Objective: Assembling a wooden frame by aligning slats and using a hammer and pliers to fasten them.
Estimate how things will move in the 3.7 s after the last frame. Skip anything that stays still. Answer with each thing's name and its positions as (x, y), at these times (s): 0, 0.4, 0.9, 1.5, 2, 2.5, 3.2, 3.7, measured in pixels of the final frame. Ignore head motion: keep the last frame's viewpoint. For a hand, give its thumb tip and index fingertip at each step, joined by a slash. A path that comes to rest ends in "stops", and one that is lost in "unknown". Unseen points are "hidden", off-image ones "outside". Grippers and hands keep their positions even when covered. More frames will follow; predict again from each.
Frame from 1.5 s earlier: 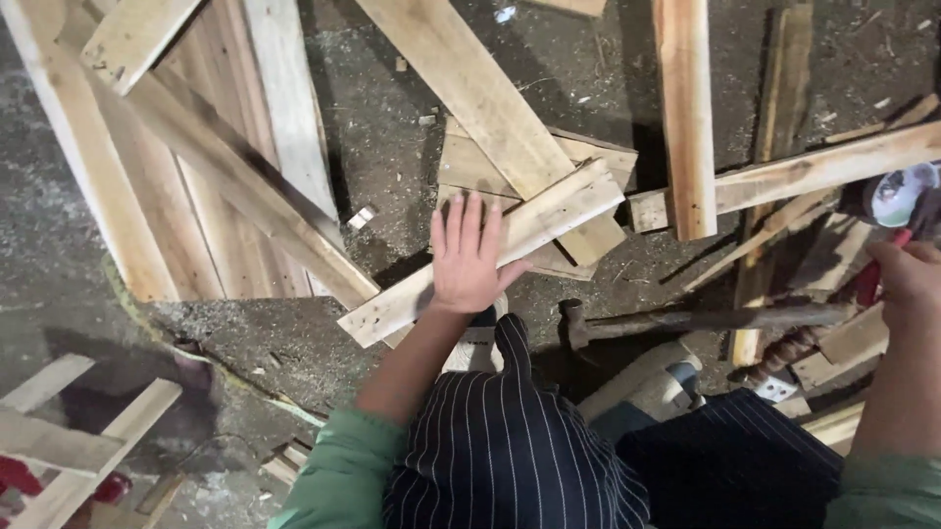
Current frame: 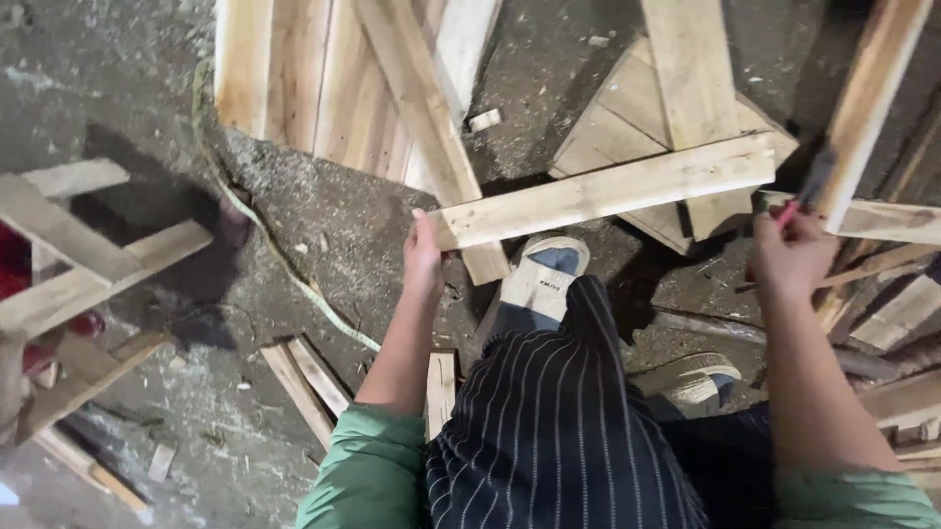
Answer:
wooden slat frame: (603, 193) (602, 201) (660, 189) (800, 214) (795, 211) (778, 199) stops
red-handled pliers: (803, 195) (773, 207) (846, 233) (928, 298) outside (677, 227) (677, 219) (670, 230)
left hand: (414, 214)/(442, 218) (435, 218)/(446, 219) (478, 198)/(482, 198) (636, 153)/(624, 170) (609, 159)/(597, 143) (645, 158)/(603, 167) (644, 159)/(606, 169) (639, 153)/(611, 163)
right hand: (765, 227)/(765, 219) (729, 221)/(731, 237) (785, 238)/(798, 257) (867, 293)/(872, 313) (926, 315)/(926, 325) (673, 252)/(682, 252) (681, 251)/(706, 241) (685, 258)/(709, 249)

